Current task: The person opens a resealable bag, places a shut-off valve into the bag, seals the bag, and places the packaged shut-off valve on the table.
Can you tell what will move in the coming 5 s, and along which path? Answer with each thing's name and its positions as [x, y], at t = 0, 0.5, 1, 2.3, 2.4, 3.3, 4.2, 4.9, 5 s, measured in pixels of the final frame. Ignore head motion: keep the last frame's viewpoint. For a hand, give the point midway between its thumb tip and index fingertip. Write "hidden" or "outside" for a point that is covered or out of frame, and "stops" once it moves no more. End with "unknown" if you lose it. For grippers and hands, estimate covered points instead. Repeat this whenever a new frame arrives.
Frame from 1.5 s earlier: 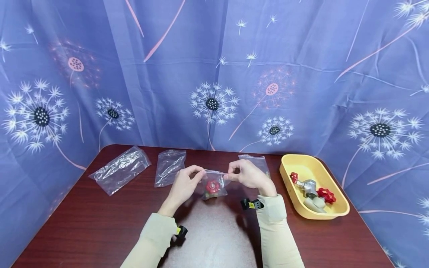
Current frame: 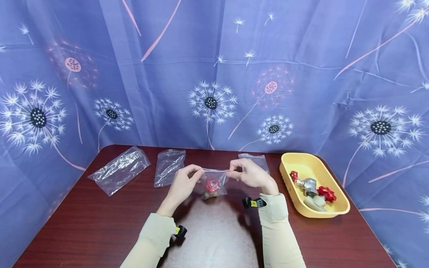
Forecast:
small clear bag containing a brass valve: [213, 185] [215, 184] [215, 183] [227, 165] [226, 166] [227, 169] stops
left hand: [205, 172] [206, 171] [216, 185] [226, 159] [226, 160] [224, 163] [209, 155] [171, 156] [168, 158]
right hand: [233, 177] [227, 178] [221, 181] [232, 157] [232, 158] [235, 158] [237, 150] [226, 152] [224, 153]

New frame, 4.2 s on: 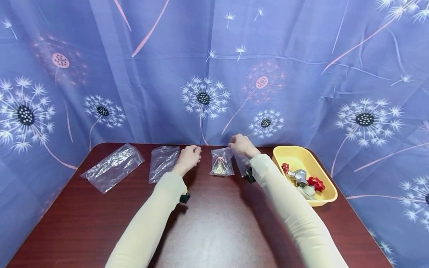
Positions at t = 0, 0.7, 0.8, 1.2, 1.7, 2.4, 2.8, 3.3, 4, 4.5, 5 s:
medium clear resealable bag: [164, 164] [164, 164] [164, 164] [164, 164] [166, 164] [178, 164] [191, 170] [197, 178] [202, 175] [204, 176] [201, 179]
left hand: [203, 150] [165, 152] [162, 154] [158, 162] [158, 166] [170, 164] [183, 168] [190, 173] [192, 163] [205, 165] [203, 171]
right hand: [231, 145] [220, 146] [218, 147] [210, 152] [200, 155] [198, 152] [212, 143] [212, 156] [212, 162] [209, 162] [209, 167]

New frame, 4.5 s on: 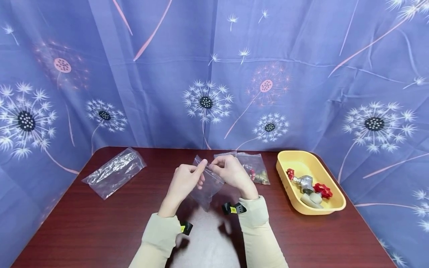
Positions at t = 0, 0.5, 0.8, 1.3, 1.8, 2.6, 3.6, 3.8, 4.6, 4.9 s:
left hand: [207, 172] [205, 177] [203, 182] [206, 190] [210, 191] [209, 188] stops
right hand: [212, 168] [211, 174] [215, 174] [227, 170] [230, 170] [222, 170] [267, 162] [282, 162] [314, 173] [316, 179]

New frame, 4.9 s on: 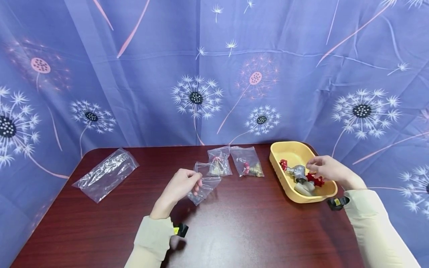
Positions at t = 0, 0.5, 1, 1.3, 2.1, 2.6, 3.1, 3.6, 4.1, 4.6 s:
medium clear resealable bag: [205, 184] [206, 184] [205, 184] [205, 184] [205, 183] [204, 184] [204, 183] [199, 189] [198, 187] [195, 190]
beige shut-off valve with large red handwheel: [308, 185] [308, 185] [309, 186] [309, 184] [309, 166] [264, 151] [222, 157] [211, 163] [203, 166] [202, 175]
right hand: [308, 168] [311, 171] [309, 177] [314, 177] [314, 154] [270, 137] [230, 144] [216, 150] [208, 153] [203, 162]

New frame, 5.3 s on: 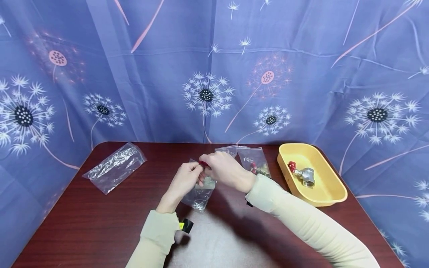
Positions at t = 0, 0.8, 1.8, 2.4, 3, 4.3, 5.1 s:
medium clear resealable bag: [200, 189] [202, 189] [204, 190] [204, 187] [203, 187] [205, 186] [204, 178]
beige shut-off valve with large red handwheel: [208, 176] [208, 174] [209, 178] [205, 181] [204, 181] [205, 181] [203, 185]
left hand: [205, 172] [204, 171] [208, 171] [206, 168] [208, 171] [196, 182] [194, 164]
right hand: [207, 168] [208, 166] [210, 169] [215, 165] [211, 179] [214, 178] [222, 167]

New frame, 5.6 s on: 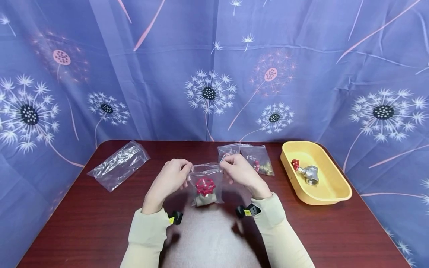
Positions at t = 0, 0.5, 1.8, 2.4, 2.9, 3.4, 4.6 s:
medium clear resealable bag: [206, 185] [209, 183] [216, 183] [216, 182] [213, 183] stops
left hand: [194, 169] [199, 166] [203, 166] stops
right hand: [226, 170] [228, 166] [235, 164] [234, 156] [218, 160] [209, 166] [209, 167]

